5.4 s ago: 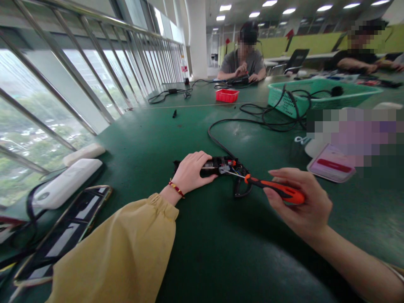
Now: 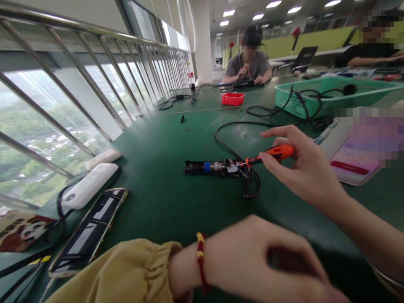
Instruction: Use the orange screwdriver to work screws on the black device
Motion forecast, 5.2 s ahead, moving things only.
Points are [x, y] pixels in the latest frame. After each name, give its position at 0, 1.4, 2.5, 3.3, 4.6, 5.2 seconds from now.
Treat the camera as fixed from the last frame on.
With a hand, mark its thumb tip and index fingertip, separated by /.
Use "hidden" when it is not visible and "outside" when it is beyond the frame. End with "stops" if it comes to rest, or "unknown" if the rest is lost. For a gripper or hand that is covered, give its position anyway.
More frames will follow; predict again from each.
orange and black screwdriver: [264, 156] [269, 191] [267, 186] [266, 189] [269, 191] [279, 190]
right hand: [260, 156]/[261, 141] [265, 195]/[270, 182] [267, 196]/[277, 180] [266, 196]/[270, 182] [263, 194]/[269, 177] [275, 188]/[275, 193]

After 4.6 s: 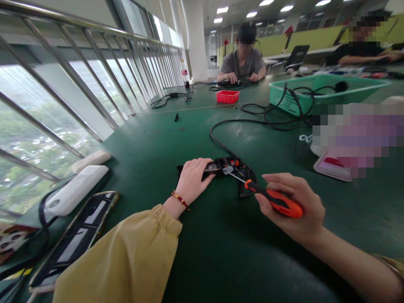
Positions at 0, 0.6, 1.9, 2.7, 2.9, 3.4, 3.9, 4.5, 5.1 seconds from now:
orange and black screwdriver: [264, 193] [274, 191] [273, 187] [275, 177] [275, 184] [273, 177] [273, 187] [272, 187] [272, 184]
right hand: [258, 195]/[264, 178] [270, 189]/[270, 194] [269, 186]/[273, 178] [282, 182]/[292, 165] [278, 184]/[285, 168] [277, 186]/[288, 168] [273, 187]/[279, 176] [273, 189]/[280, 173] [273, 189]/[281, 172]

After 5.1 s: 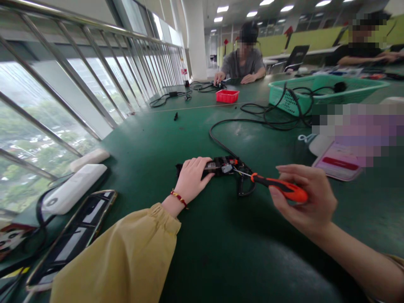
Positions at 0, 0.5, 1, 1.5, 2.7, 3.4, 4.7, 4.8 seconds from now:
right hand: [271, 188]/[279, 170] [271, 188]/[277, 172] [270, 187]/[277, 173] [271, 187]/[278, 170] [265, 187]/[269, 176] [270, 186]/[274, 178] [271, 187]/[281, 171] [269, 187]/[273, 174]

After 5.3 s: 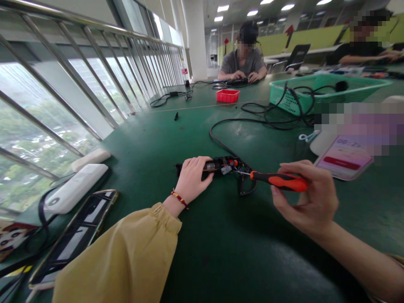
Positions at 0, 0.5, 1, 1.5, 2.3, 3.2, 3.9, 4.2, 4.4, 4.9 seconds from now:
orange and black screwdriver: [270, 178] [270, 192] [244, 210] [240, 208] [239, 207] [239, 206] [267, 174] [261, 169] [264, 175] [249, 197]
black corded device with exposed internals: [211, 166] [211, 166] [198, 170] [120, 164] [120, 161] [215, 156] [215, 156] [215, 156] [215, 156] [203, 163]
left hand: [212, 173]/[212, 163] [212, 173]/[212, 161] [203, 174]/[199, 167] [132, 162]/[123, 158] [132, 158]/[124, 152] [162, 158]/[163, 151] [211, 182]/[220, 179] [212, 180]/[219, 180] [213, 179]/[217, 180] [206, 168]/[208, 168]
right hand: [272, 187]/[281, 170] [265, 192]/[263, 189] [246, 226]/[236, 219] [246, 225]/[234, 218] [246, 226]/[233, 219] [247, 224]/[233, 216] [262, 185]/[256, 178] [261, 176]/[258, 174] [264, 177]/[259, 181] [248, 208]/[242, 205]

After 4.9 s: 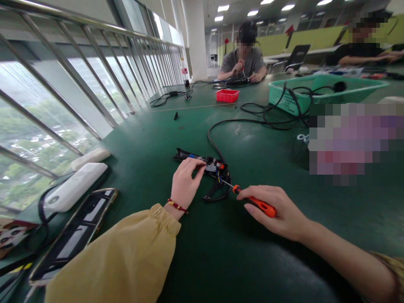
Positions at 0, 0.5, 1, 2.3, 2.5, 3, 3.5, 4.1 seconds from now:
orange and black screwdriver: [246, 195] [246, 196] [244, 198] [263, 188] [262, 189] [260, 185] [253, 179] [254, 180]
left hand: [204, 167]/[206, 167] [206, 168]/[209, 166] [216, 171]/[217, 169] [214, 171]/[215, 171] [213, 171]/[214, 171] [211, 172]/[214, 163] [213, 169]/[209, 155] [216, 171]/[212, 157]
right hand: [245, 207]/[239, 204] [244, 208]/[238, 203] [242, 213]/[236, 206] [266, 196]/[268, 190] [265, 196]/[267, 190] [263, 195]/[264, 186] [258, 193]/[256, 181] [259, 191]/[258, 182]

